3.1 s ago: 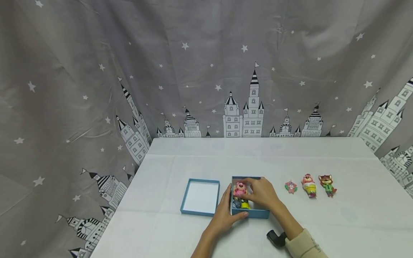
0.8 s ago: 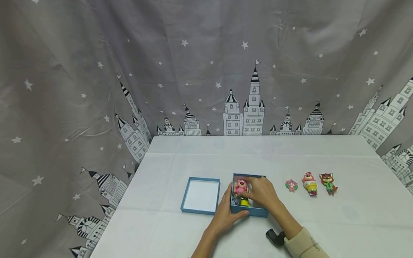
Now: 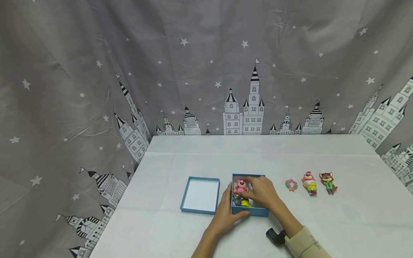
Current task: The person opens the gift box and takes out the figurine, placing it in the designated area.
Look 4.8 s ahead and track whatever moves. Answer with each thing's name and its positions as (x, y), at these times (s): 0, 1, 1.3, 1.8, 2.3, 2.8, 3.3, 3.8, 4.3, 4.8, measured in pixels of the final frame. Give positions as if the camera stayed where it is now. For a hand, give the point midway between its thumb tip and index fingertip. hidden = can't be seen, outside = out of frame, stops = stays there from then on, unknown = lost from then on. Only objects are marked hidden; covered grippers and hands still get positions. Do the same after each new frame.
pink bear figurine on round donut: (241, 187) (241, 187) (241, 187) (241, 186) (242, 186) (256, 179) (288, 188) (297, 203) (298, 208) (299, 208)
right hand: (232, 186) (232, 186) (233, 186) (234, 186) (235, 185) (249, 179) (280, 188) (289, 201) stops

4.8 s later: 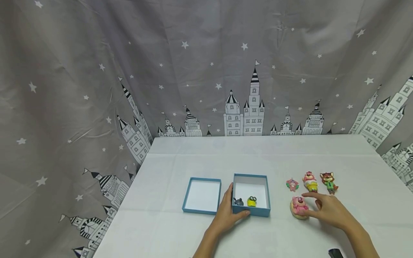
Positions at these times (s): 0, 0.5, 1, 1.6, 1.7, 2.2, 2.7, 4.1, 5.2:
blue and white cartoon figurine: (239, 202) (239, 202) (239, 202) (239, 202) (239, 202) (239, 202) (240, 202) (256, 186) (317, 191)
right hand: (291, 202) (274, 193) (246, 190) (233, 198) (233, 198) (233, 199) (233, 198) (251, 179) (311, 180)

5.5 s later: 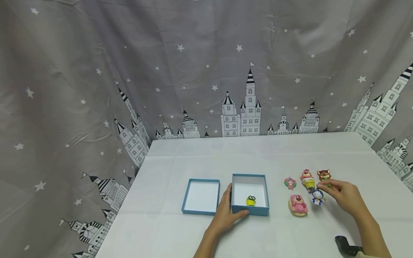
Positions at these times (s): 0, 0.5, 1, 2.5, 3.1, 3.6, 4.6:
blue and white cartoon figurine: (318, 196) (319, 204) (320, 207) stops
right hand: (310, 184) (310, 192) (309, 196) (302, 179) (259, 185) (248, 194) (246, 199)

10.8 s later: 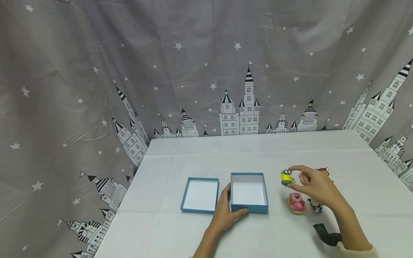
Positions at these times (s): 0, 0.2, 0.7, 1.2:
yellow minion figurine: (286, 177) (306, 180) (332, 192) hidden
right hand: (280, 177) (298, 180) (326, 192) unknown

